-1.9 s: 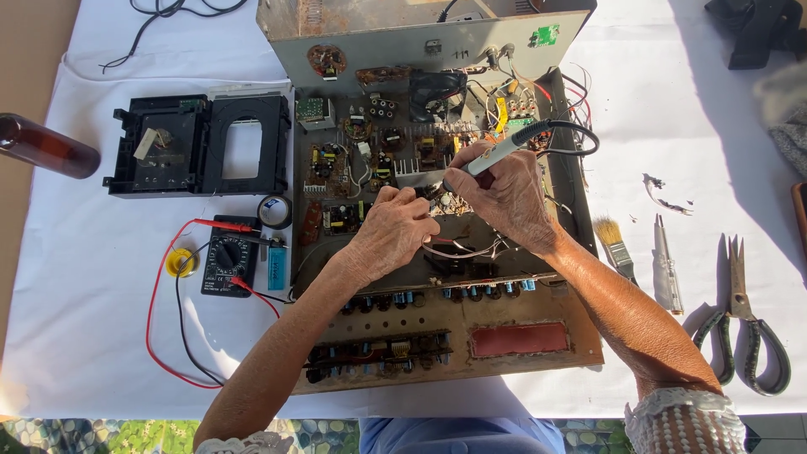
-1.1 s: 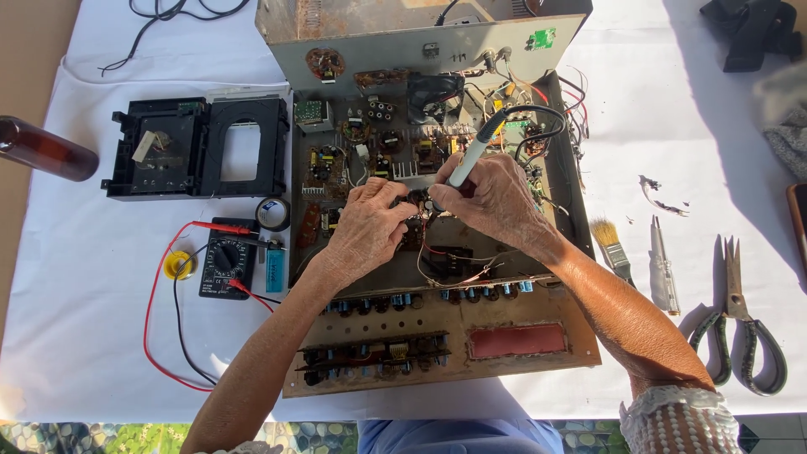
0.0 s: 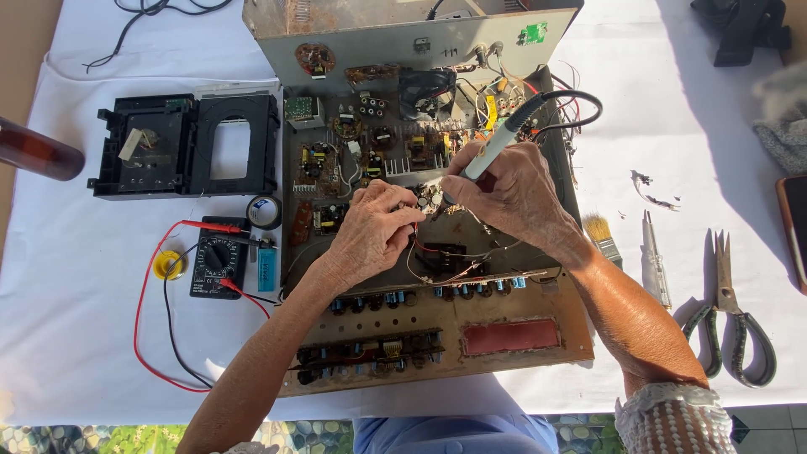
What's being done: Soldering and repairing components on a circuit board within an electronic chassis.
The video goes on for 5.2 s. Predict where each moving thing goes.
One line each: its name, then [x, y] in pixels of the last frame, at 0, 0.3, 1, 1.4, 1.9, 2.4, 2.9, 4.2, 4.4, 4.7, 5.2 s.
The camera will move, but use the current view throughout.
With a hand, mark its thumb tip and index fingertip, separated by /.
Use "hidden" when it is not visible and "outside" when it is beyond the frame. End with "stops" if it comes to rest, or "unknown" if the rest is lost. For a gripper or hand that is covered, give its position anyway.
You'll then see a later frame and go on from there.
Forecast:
grey and white soldering iron: [487, 154] [492, 164] [554, 165] [526, 160] [521, 162] [518, 164] [512, 164] [491, 185] [466, 197] [439, 174] [450, 178]
thin red and white wires: [420, 255] [458, 258] [458, 246] [460, 242] [458, 244] [457, 245] [457, 247] [436, 281] stops
left hand: [411, 229]/[422, 223] [444, 258]/[433, 253] [434, 229]/[426, 249] [448, 223]/[432, 242] [448, 226]/[431, 242] [447, 227]/[435, 244] [447, 228]/[434, 243] [451, 201]/[442, 186] [442, 212]/[442, 184] [419, 197]/[418, 170] [439, 206]/[425, 186]
right hand: [442, 184]/[441, 179] [442, 204]/[445, 200] [492, 175]/[496, 176] [476, 176]/[479, 179] [476, 181]/[475, 179] [473, 181]/[472, 177] [466, 187]/[465, 183] [448, 198]/[456, 183] [430, 210]/[441, 193] [426, 228]/[440, 192] [441, 219]/[448, 154]

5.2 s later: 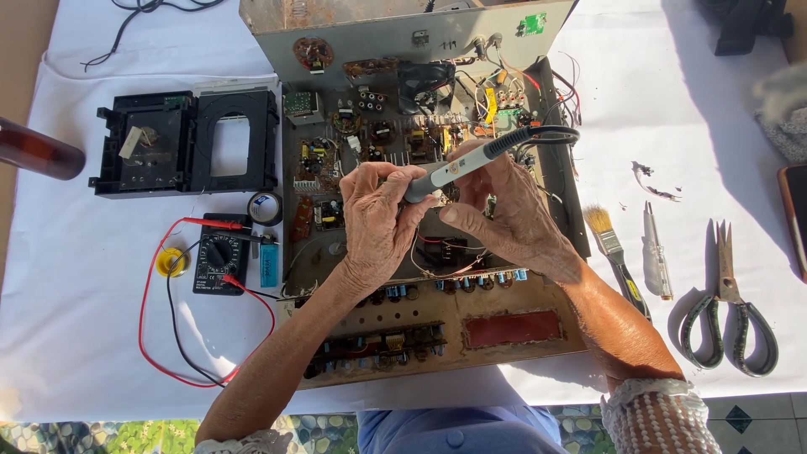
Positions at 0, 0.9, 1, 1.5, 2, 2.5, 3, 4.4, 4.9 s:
grey and white soldering iron: [451, 170] [572, 158] [576, 156] [535, 190] [550, 147] [549, 145] [556, 148] [530, 146] [529, 142]
thin red and white wires: [430, 270] [430, 270] [430, 270] [477, 253] [462, 252] [446, 250] [461, 253] [457, 229] [460, 230]
left hand: [441, 198]/[426, 178] [436, 230]/[423, 183] [447, 243]/[439, 197] [484, 285]/[490, 275] [451, 257]/[451, 255] [426, 249]/[429, 241] [443, 244]/[444, 236] [437, 210]/[443, 209] [442, 212]/[446, 212]
right hand: [443, 211]/[449, 145] [508, 166]/[510, 147] [508, 168]/[510, 143] [477, 181]/[479, 169] [488, 142]/[495, 119] [494, 155]/[496, 130] [500, 159]/[496, 141] [489, 171]/[480, 171] [489, 168]/[481, 166]

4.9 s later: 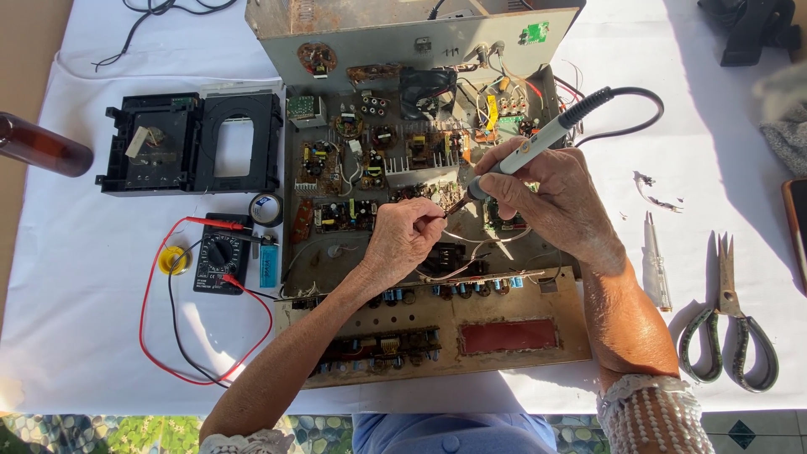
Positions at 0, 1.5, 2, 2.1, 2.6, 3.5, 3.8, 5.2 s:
grey and white soldering iron: [526, 153] [576, 145] [578, 146] [584, 146] [578, 150] [466, 201] [459, 204] [628, 146]
thin red and white wires: [456, 237] [469, 252] [494, 250] [486, 251] [481, 249] [469, 254] [467, 255] [498, 273]
left hand: [441, 218]/[445, 218] [454, 218]/[458, 224] [487, 249]/[481, 250] [477, 235]/[476, 234] [469, 232]/[470, 226] [463, 229]/[464, 227] [462, 231]/[465, 229] [455, 263]/[464, 264]
right hand: [485, 178]/[478, 175] [512, 159]/[508, 153] [518, 165]/[511, 160] [519, 166]/[513, 160] [524, 171]/[518, 169] [465, 214]/[468, 206] [467, 212]/[471, 209] [609, 147]/[569, 123]

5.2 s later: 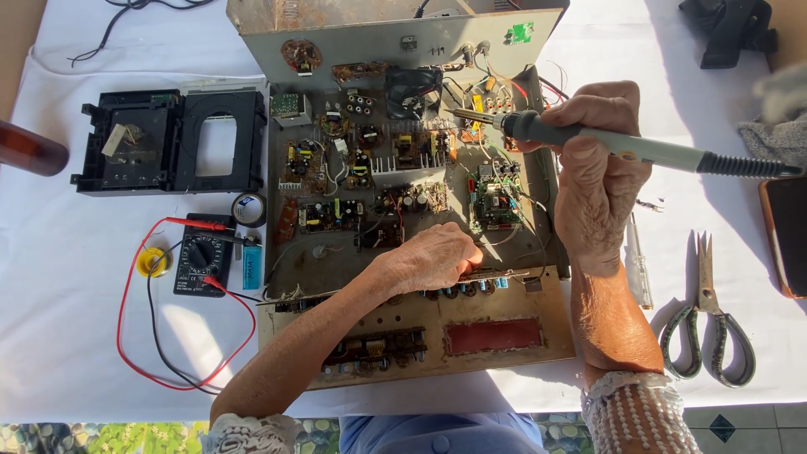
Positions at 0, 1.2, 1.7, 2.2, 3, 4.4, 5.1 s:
grey and white soldering iron: [605, 141] [693, 172] [691, 164] [670, 151] [656, 154] [657, 142] [596, 147]
black cooling fan: [414, 92] [414, 92] [432, 134] [428, 128] [420, 96] [408, 109] [408, 109]
thin red and white wires: [479, 270] [419, 280] stops
left hand: [442, 261]/[450, 263] [510, 148]/[510, 150] [432, 142]/[435, 102] [399, 145]/[434, 106] [388, 93]/[432, 67] [352, 121]/[349, 95] [321, 239]/[320, 220]
right hand: [586, 143]/[549, 119] [702, 166]/[637, 138] [701, 161]/[638, 129] [678, 147]/[629, 122] [667, 146]/[613, 128] [694, 139]/[622, 115] [581, 152]/[561, 133]

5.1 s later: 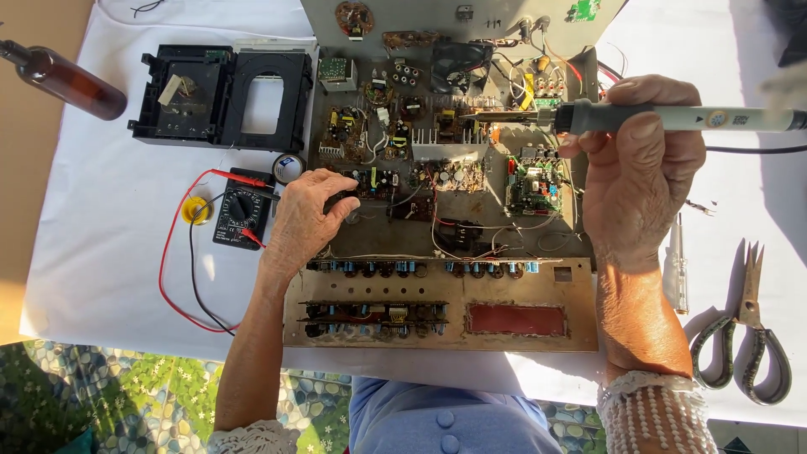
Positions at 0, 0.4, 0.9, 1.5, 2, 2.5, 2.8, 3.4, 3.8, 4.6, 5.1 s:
grey and white soldering iron: [662, 119] [660, 153] [660, 243] [632, 241] [626, 202] [590, 175] [563, 174] [465, 176] [463, 174] [494, 153] [494, 146]
left hand: [355, 200]/[356, 182] [452, 296]/[455, 236] [644, 382]/[667, 325] [632, 365]/[631, 320] [506, 383]/[518, 370] [351, 250]/[349, 232] [365, 268]/[365, 255] [375, 241]/[380, 231] [400, 225]/[405, 207] [405, 220]/[406, 209] [407, 221]/[406, 212]
right hand: [645, 121]/[623, 102] [668, 168]/[625, 142] [707, 261]/[638, 243] [643, 257]/[597, 234] [614, 221]/[584, 189] [592, 190]/[546, 164] [510, 191]/[500, 192] [443, 186]/[437, 185] [440, 187]/[435, 183] [466, 163]/[462, 164] [466, 149]/[462, 147]

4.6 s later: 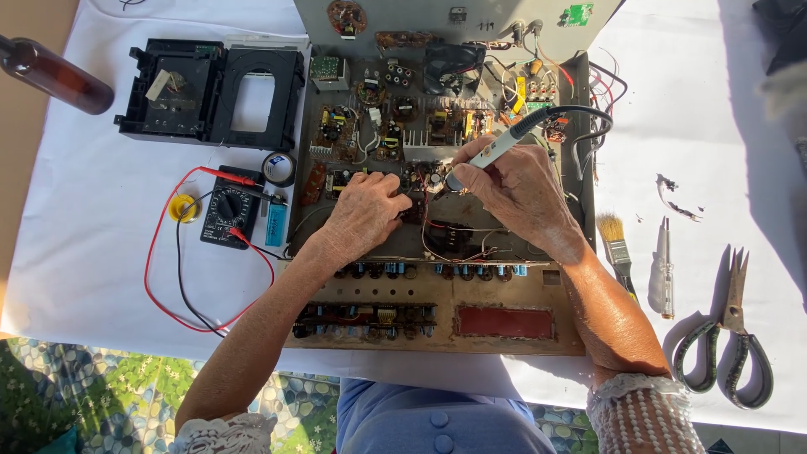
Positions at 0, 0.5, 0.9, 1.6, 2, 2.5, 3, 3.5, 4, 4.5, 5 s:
grey and white soldering iron: [487, 154] [487, 147] [471, 150] [479, 148] [474, 151] [477, 148] [479, 149] [475, 150] [472, 153] [470, 154] [478, 150]
right hand: [459, 164]/[455, 164] [459, 149]/[456, 147] [453, 157]/[448, 149] [455, 155]/[450, 148] [452, 158]/[448, 152] [454, 154]/[449, 149] [455, 153]/[450, 151] [453, 154]/[449, 152] [451, 160]/[447, 158] [449, 161]/[445, 158] [456, 155]/[453, 154]

